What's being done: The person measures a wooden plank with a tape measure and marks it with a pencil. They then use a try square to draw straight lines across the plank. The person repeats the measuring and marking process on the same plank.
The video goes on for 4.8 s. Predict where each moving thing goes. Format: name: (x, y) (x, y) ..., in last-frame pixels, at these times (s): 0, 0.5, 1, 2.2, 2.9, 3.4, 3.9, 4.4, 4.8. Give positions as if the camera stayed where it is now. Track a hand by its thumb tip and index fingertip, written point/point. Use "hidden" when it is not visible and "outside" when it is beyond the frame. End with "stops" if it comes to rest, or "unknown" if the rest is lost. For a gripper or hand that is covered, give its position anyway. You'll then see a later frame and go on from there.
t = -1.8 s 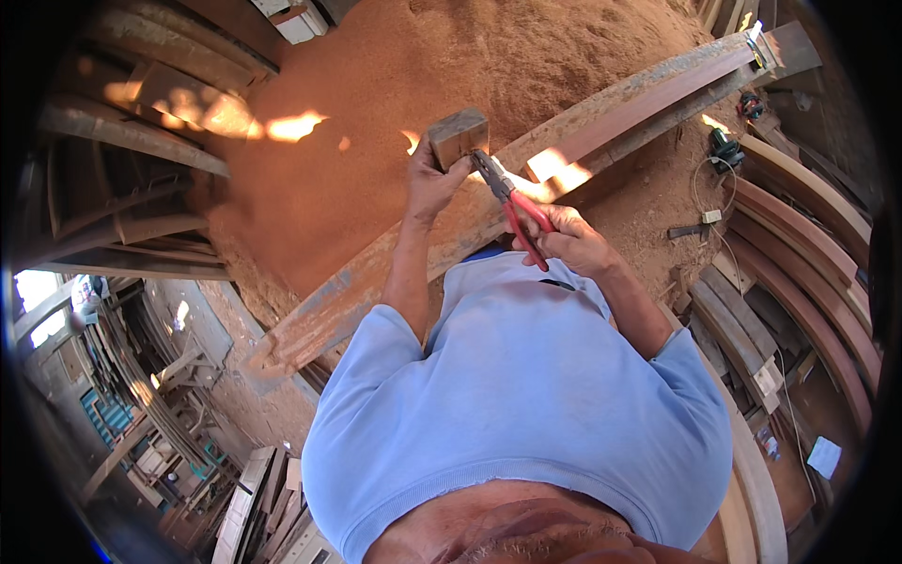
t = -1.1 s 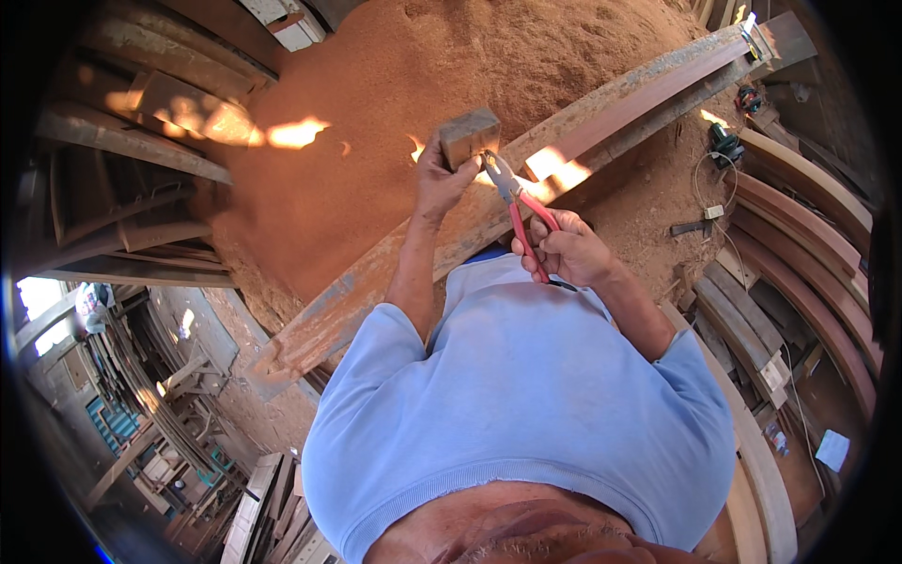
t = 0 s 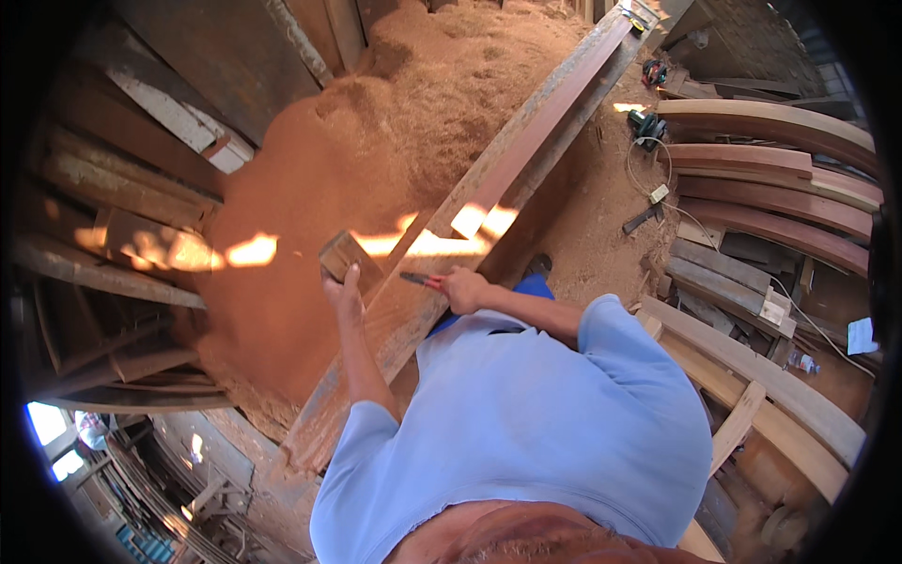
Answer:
small wooden block (marking gauge): (348, 261) (424, 258) (565, 183) (674, 81) (623, 37) stops
left hand: (356, 265)/(336, 250) (404, 251)/(406, 240) (543, 180)/(540, 165) (597, 86)/(577, 57) (590, 101)/(572, 83) stops
right hand: (451, 297)/(450, 296) (459, 261)/(450, 259) (572, 193)/(556, 194) (671, 91)/(666, 97) (626, 50)/(624, 48) (642, 31)/(643, 33) (632, 29)/(632, 28) (629, 39)/(632, 34) (631, 31)/(636, 32)

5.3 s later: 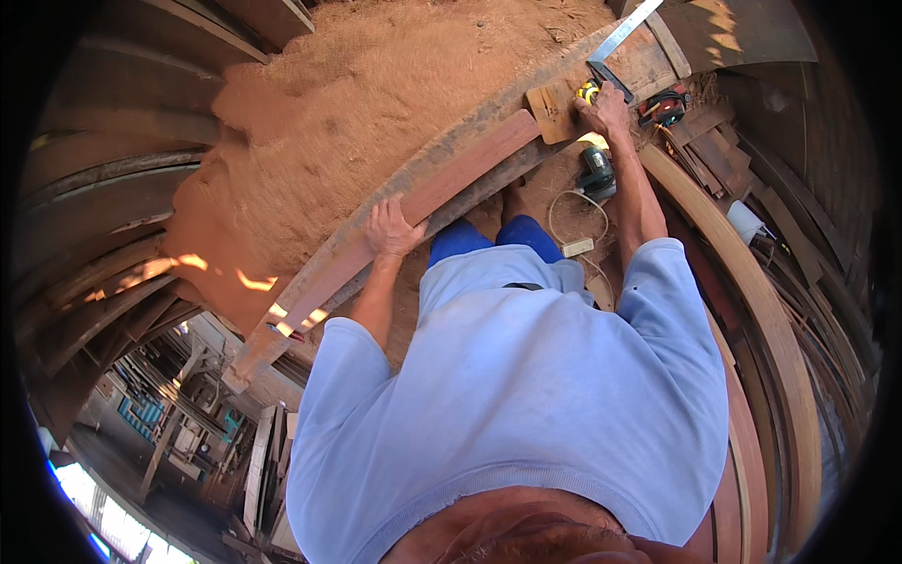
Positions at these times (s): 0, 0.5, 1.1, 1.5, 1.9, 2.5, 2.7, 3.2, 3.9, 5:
yellow tape measure: (589, 93) (579, 183) (499, 229) (457, 231) (484, 244) (536, 230) (537, 231) (536, 232) (537, 231) (607, 112)
dark pencil: (610, 110) (602, 168) (511, 233) (515, 248) (519, 261) (524, 280) (525, 281) (522, 282) (525, 281) hidden
left hand: (425, 221)/(400, 196) (432, 212)/(409, 192) (435, 208)/(411, 183) (450, 215)/(453, 207) (460, 190)/(455, 186) (474, 133)/(470, 121) (477, 133)/(473, 124) (477, 133)/(472, 126) (477, 133)/(472, 125) (459, 197)/(444, 167)
right hand: (576, 100)/(602, 90) (590, 163)/(582, 171) (522, 207)/(506, 202) (447, 237)/(474, 205) (478, 253)/(492, 217) (527, 234)/(544, 211) (528, 234)/(546, 212) (527, 236)/(545, 214) (527, 235)/(546, 213) (592, 106)/(623, 109)

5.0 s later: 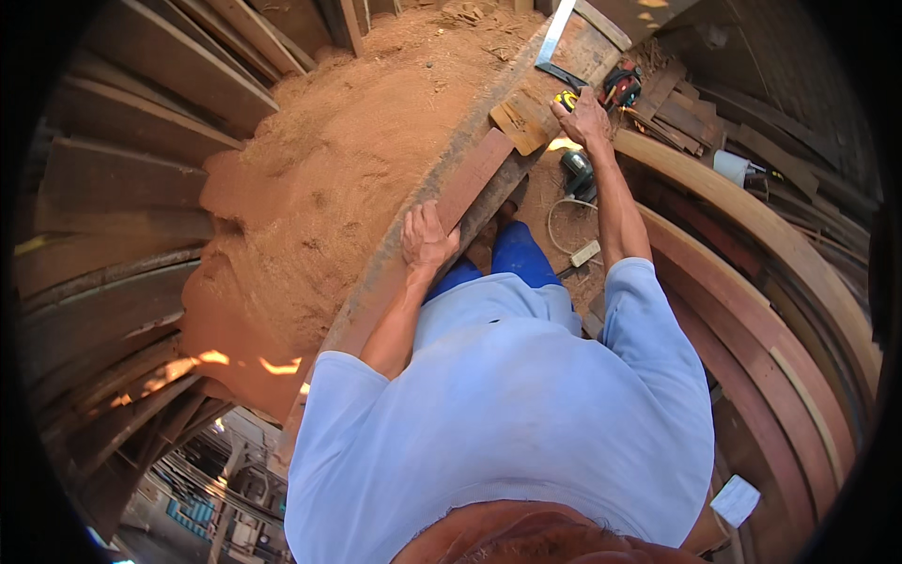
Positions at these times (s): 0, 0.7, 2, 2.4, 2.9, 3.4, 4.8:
yellow tape measure: (567, 103) (540, 91) stops
dark pencil: hidden (556, 90) (546, 325) (595, 366) (697, 365) (767, 322) (644, 305)
reddish plank with pale edge: (702, 256) (702, 256) (702, 256) (702, 256) (702, 256) (705, 262) (567, 263)
left hand: (456, 229)/(433, 203) (458, 224)/(436, 199) (515, 313)/(506, 314) (564, 347)/(572, 333) (488, 299)/(485, 287) (528, 285)/(519, 277) (582, 320)/(593, 330)
right hand: (552, 103)/(581, 96) (544, 97)/(554, 92) (555, 320)/(535, 319) (602, 360)/(595, 350) (704, 355)/(701, 349) (767, 310)/(770, 319) (643, 300)/(629, 298)

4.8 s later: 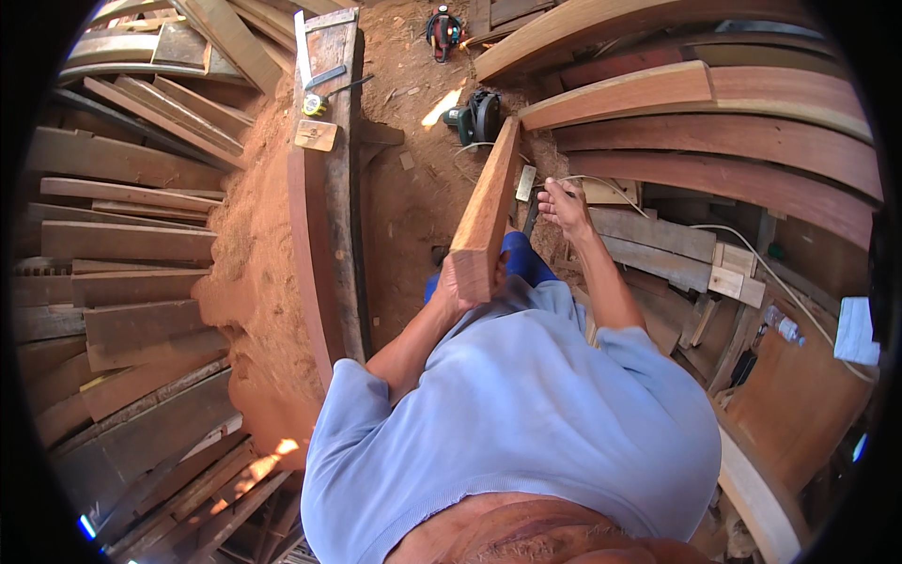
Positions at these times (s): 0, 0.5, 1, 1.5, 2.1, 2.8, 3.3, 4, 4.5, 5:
dark pencil: (560, 182) hidden hidden hidden hidden (376, 308) (350, 326) (328, 318) (335, 166) (344, 116)
reddish plank with pale edge: (488, 204) (486, 229) (497, 240) (473, 232) (400, 103) (363, 372) (368, 349) (348, 320) (342, 306) (362, 306)
left hand: (467, 239)/(496, 242) (446, 285)/(469, 287) (471, 304)/(472, 292) (448, 359)/(426, 318) (381, 255)/(324, 226) (377, 393)/(360, 345) (378, 384)/(364, 345) (346, 364)/(351, 342) (348, 357)/(363, 338) (347, 350)/(368, 344)
right hand: (548, 178)/(542, 188) (498, 160)/(516, 177) (505, 176)/(516, 179) (504, 169)/(497, 168) (409, 136)/(399, 109) (409, 334)/(382, 310) (377, 332)/(356, 328) (351, 318)/(340, 321) (335, 188)/(326, 165) (338, 132)/(341, 119)

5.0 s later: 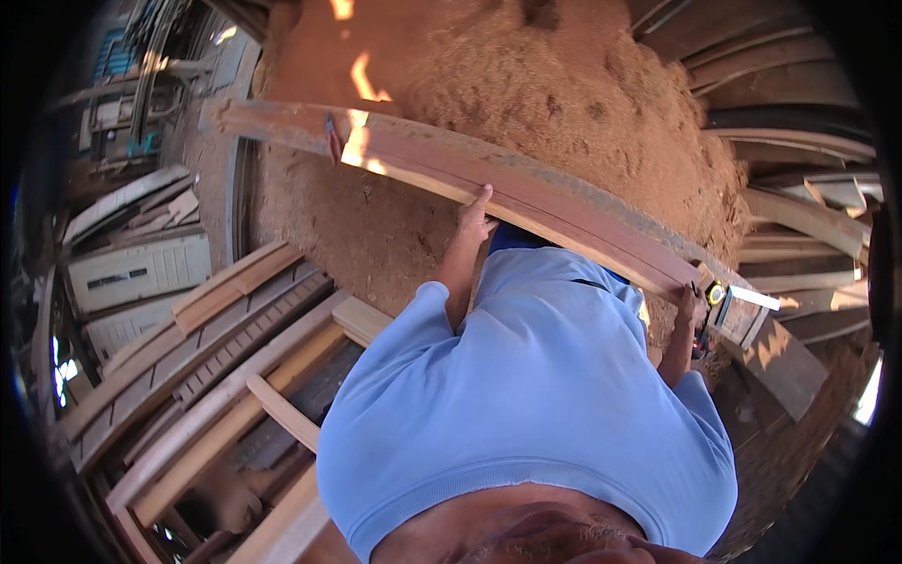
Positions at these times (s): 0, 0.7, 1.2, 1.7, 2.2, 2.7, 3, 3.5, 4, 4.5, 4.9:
dark pencil: (693, 293) (707, 298) (695, 294) (692, 306) (688, 304) (694, 300) (691, 244) (612, 215) (602, 206) (638, 228) (733, 324)
reddish plank with pale edge: (528, 214) (531, 202) (538, 214) (539, 216) (537, 215) (521, 208) (518, 202) (507, 194) (540, 212) (552, 219) (570, 228)
left hand: (488, 186)/(479, 191) (371, 142)/(369, 144) (353, 139)/(346, 142) (352, 140)/(349, 141) (353, 141)/(349, 144) (348, 147)/(347, 152) (354, 170)/(356, 173) (369, 146)/(368, 147) (358, 140)/(356, 142) (540, 167)/(546, 126) (587, 261)/(631, 252)
right hand: (687, 282)/(692, 284) (698, 292)/(699, 294) (685, 290)/(694, 286) (688, 301)/(693, 295) (685, 300)/(692, 293) (691, 299)/(691, 301) (689, 243)/(696, 245) (601, 225)/(600, 205) (584, 221)/(589, 210) (633, 216)/(632, 215) (742, 320)/(730, 323)

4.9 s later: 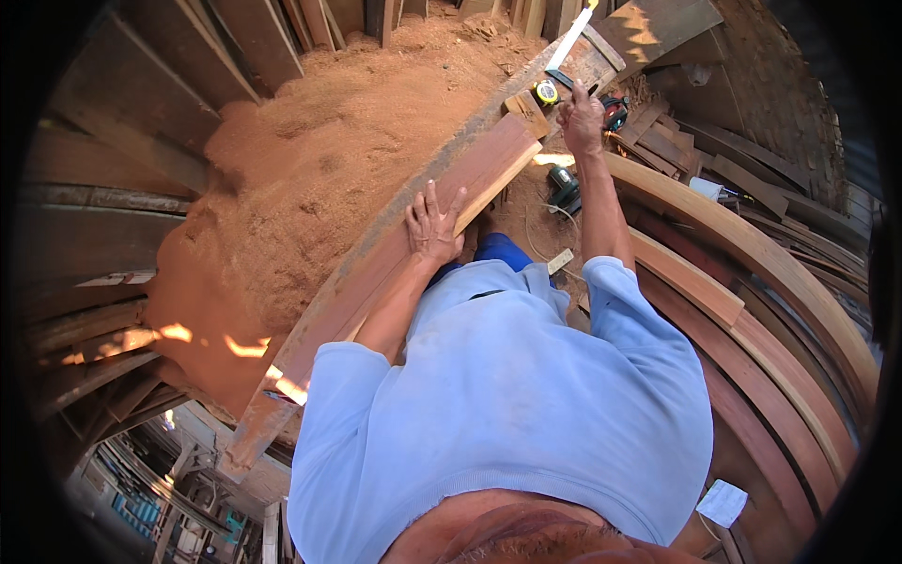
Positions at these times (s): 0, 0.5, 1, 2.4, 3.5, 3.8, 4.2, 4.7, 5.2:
dark pencil: (578, 93) (526, 79) (545, 78) (488, 123) (366, 267) stops
reddish plank with pale edge: (423, 240) (429, 254) (428, 255) (395, 274) (361, 307) (362, 299) (365, 292) (368, 295) (375, 295)
left hand: (459, 236)/(463, 190) (453, 244)/(464, 199) (453, 248)/(464, 200) (469, 228)/(455, 187) (296, 387)/(293, 380) (266, 377)/(277, 362) (258, 383)/(266, 365) (254, 365)/(269, 345) (324, 333)/(293, 319)
right hand: (577, 80)/(575, 97) (513, 73)/(518, 87) (529, 69)/(532, 83) (470, 122)/(481, 128) (376, 283)/(350, 270) (375, 285)/(348, 272) (381, 281)/(353, 269) stops

